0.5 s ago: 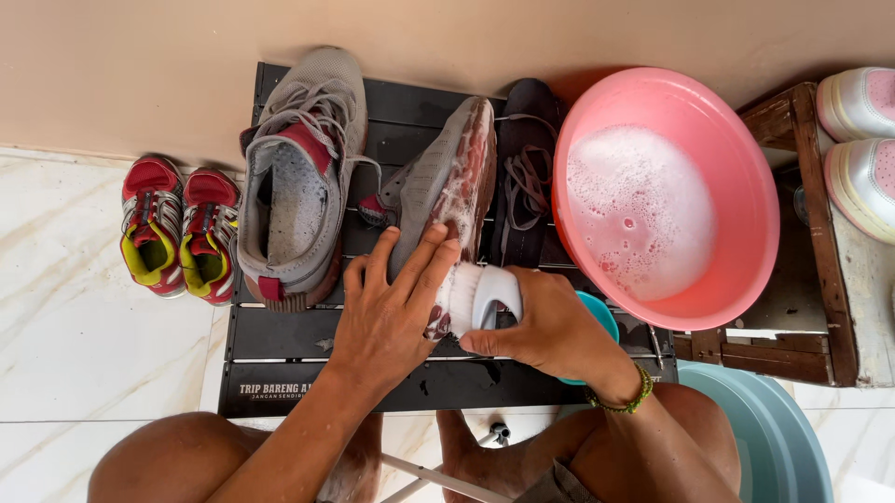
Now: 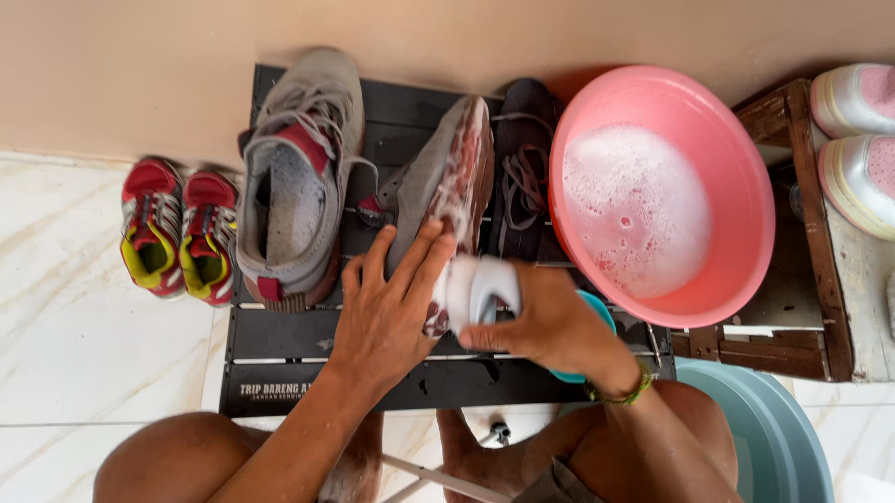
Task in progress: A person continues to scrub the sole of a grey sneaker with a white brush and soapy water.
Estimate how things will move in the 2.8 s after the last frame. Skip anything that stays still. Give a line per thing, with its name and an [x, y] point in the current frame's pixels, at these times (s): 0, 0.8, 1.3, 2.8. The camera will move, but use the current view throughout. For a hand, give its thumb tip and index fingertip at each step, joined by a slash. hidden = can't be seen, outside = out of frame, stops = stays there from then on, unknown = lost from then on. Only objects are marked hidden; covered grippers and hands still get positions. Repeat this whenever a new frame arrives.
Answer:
white scrubbing brush: [484, 293] [484, 288] [481, 285] [460, 318]
right hand: [458, 341]/[478, 300] [461, 333]/[480, 298] [459, 333]/[480, 286] [446, 357]/[477, 303]

